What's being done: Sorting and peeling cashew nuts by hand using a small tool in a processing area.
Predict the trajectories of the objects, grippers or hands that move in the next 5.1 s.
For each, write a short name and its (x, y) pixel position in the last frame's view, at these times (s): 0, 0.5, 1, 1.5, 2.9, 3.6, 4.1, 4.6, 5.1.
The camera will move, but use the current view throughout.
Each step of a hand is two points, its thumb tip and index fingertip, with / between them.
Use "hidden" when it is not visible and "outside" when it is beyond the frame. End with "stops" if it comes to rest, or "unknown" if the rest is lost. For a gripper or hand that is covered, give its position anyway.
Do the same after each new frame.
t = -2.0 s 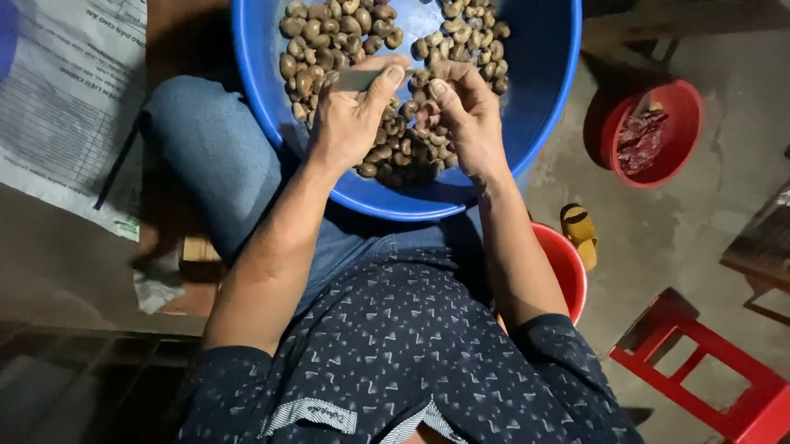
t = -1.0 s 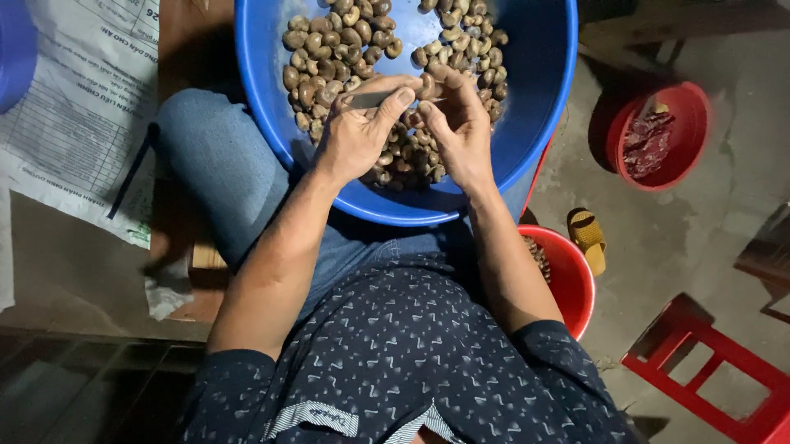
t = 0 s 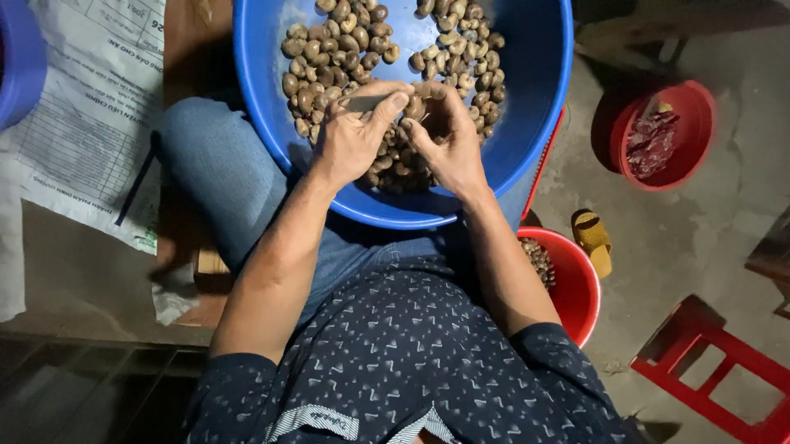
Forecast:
small flat metal peeling knife: (369, 104) (365, 106) (370, 110) (372, 112) (352, 95) (355, 92) (358, 100) (361, 110) (373, 117)
left hand: (402, 101)/(410, 89) (400, 105)/(410, 94) (410, 110)/(419, 97) (412, 114)/(421, 101) (383, 91)/(389, 82) (389, 103)/(393, 89) (391, 108)/(397, 92) (395, 103)/(410, 96) (407, 118)/(420, 107)
right hand: (411, 128)/(416, 91) (405, 130)/(416, 90) (425, 115)/(418, 92) (435, 111)/(418, 89) (540, 270)/(548, 269) (447, 134)/(448, 108) (435, 152)/(443, 138) (432, 115)/(428, 104) (420, 123)/(428, 91)

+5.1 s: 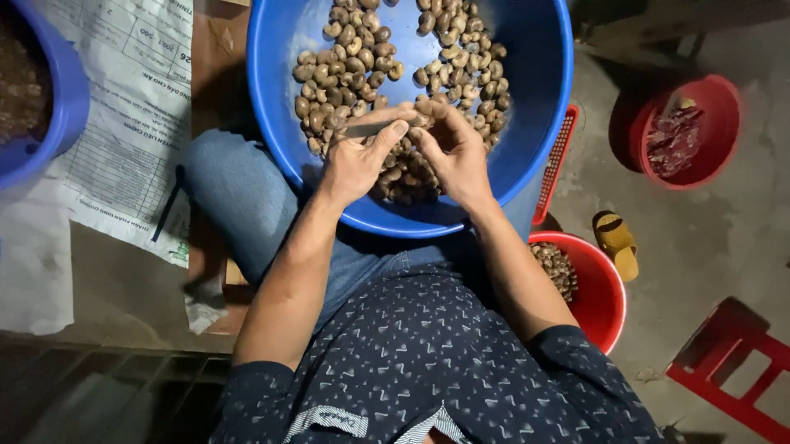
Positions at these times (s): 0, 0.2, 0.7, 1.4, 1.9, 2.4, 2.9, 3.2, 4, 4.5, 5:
brown cashew nut: (420, 122) (415, 128) (415, 125) (414, 126) (427, 131) (441, 121) hidden hidden hidden hidden hidden
left hand: (401, 127)/(413, 116) (401, 126)/(410, 117) (400, 125)/(408, 114) (404, 127)/(413, 116) (411, 128)/(420, 117) (397, 120)/(409, 112) (390, 123)/(396, 113) (388, 125)/(394, 115) (397, 121)/(401, 118) (394, 122)/(405, 106) (400, 126)/(409, 114)
right hand: (416, 130)/(422, 100) (414, 135)/(419, 108) (411, 133)/(421, 113) (408, 132)/(422, 120) (416, 131)/(416, 120) (442, 125)/(443, 103) (553, 225)/(556, 222) (558, 266)/(566, 258) (472, 153)/(467, 142) (421, 128)/(422, 109) (408, 131)/(420, 106)

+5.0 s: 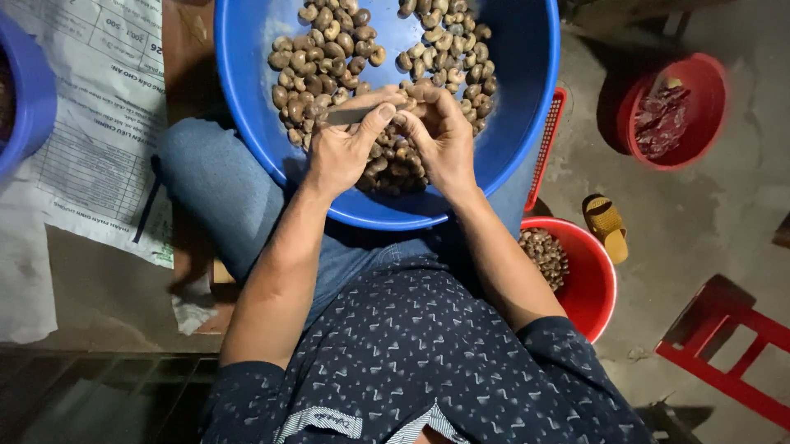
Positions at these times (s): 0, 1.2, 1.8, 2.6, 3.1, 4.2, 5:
small flat metal peeling knife: (353, 116) (355, 118) (333, 115) (352, 115) (354, 106) (346, 110) (333, 111)
brown cashew nut: (406, 104) (406, 109) (433, 110) hidden hidden hidden hidden
left hand: (389, 113)/(398, 101) (395, 114)/(402, 101) (375, 109)/(379, 90) (380, 114)/(387, 103) (386, 101)/(390, 100) (378, 97)/(392, 82) (367, 94)/(382, 85)
right hand: (399, 119)/(410, 92) (406, 114)/(399, 95) (443, 112)/(427, 101) (536, 240)/(545, 234) (417, 153)/(420, 137) (407, 97)/(406, 86) (403, 109)/(413, 93)

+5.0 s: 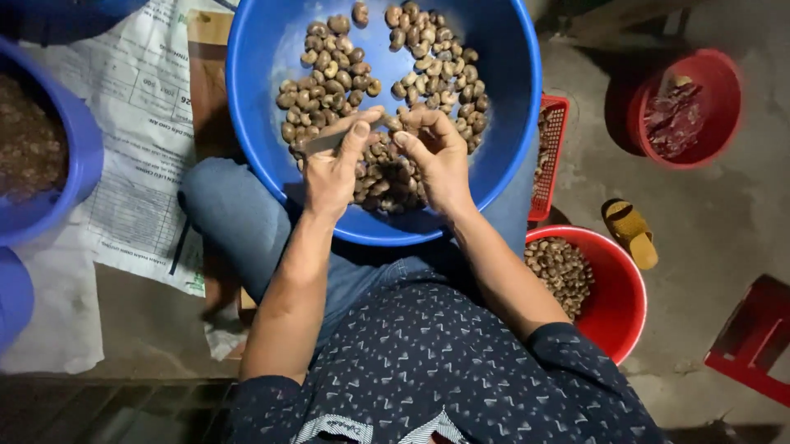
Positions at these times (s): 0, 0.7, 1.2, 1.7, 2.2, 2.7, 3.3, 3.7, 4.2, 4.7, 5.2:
small flat metal peeling knife: (331, 142) (332, 138) (336, 139) (340, 135) (349, 133) (343, 131) (339, 134) (336, 134) (338, 137) stops
brown cashew nut: (394, 125) (535, 149) hidden hidden hidden hidden hidden hidden hidden hidden hidden
left hand: (360, 124)/(373, 113) (361, 123)/(372, 115) (364, 125)/(373, 121) (369, 127)/(373, 115) (378, 123)/(386, 121) (373, 114)/(384, 108) (369, 123)/(381, 117) (366, 120)/(378, 113) (368, 121)/(385, 112) (370, 123)/(387, 114) (371, 128)/(386, 121)
right hand: (397, 133)/(405, 117) (535, 154)/(548, 144) (563, 259)/(576, 260) (453, 129)/(439, 97) (413, 110)/(407, 107) (397, 118)/(393, 107) (400, 131)/(397, 113) (400, 131)/(394, 120) (397, 128)/(392, 109) (401, 127)/(394, 99) (402, 138)/(396, 107)

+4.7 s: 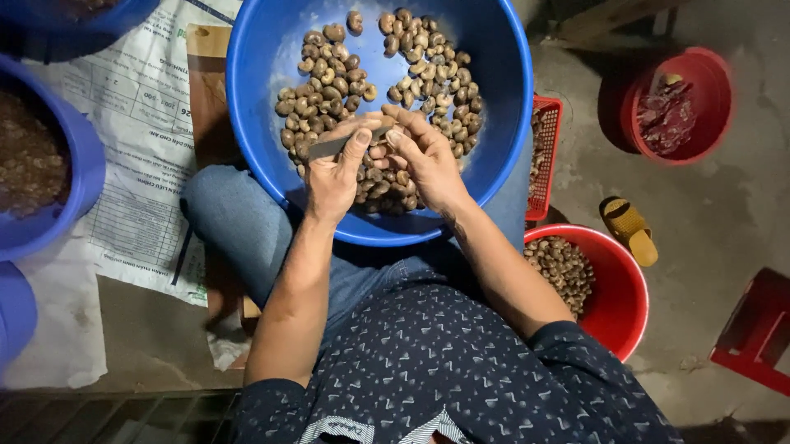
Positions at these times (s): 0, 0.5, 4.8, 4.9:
small flat metal peeling knife: (333, 147) (332, 150) (336, 136) (314, 129)
left hand: (361, 130)/(377, 121) (362, 135)/(377, 127) (370, 128)/(374, 124) (338, 117)/(352, 113)
right hand: (393, 132)/(386, 105) (395, 143)/(387, 112) outside (585, 9)/outside

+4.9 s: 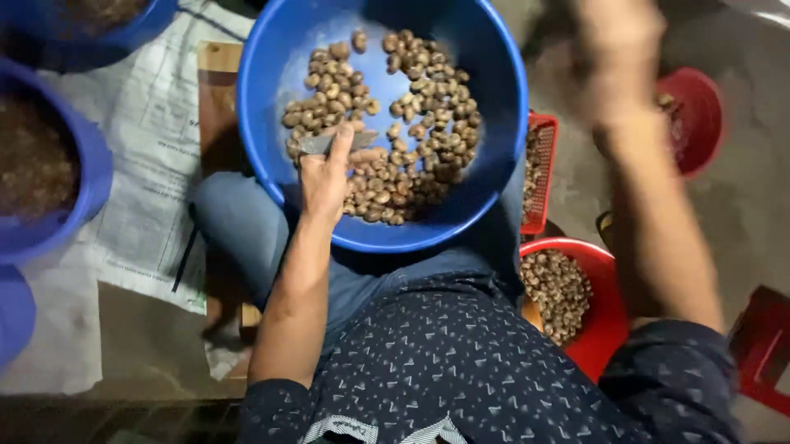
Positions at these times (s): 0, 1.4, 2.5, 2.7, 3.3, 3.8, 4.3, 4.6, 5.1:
brown cashew nut: hidden (368, 127) (371, 131) (372, 131) (370, 132) (377, 135) stops
left hand: (346, 134)/(359, 130) (349, 132)/(359, 115) (349, 131)/(357, 120) (350, 132)/(358, 120) (343, 129)/(354, 119) (355, 133)/(365, 126) (356, 132)/(367, 127) (362, 138)/(372, 132) (362, 137)/(372, 132)
right hand: (575, 39)/(572, 8) (374, 137)/(372, 113) (386, 133)/(368, 118) (386, 133)/(367, 119) (385, 135)/(368, 120) (374, 146)/(377, 119) stops

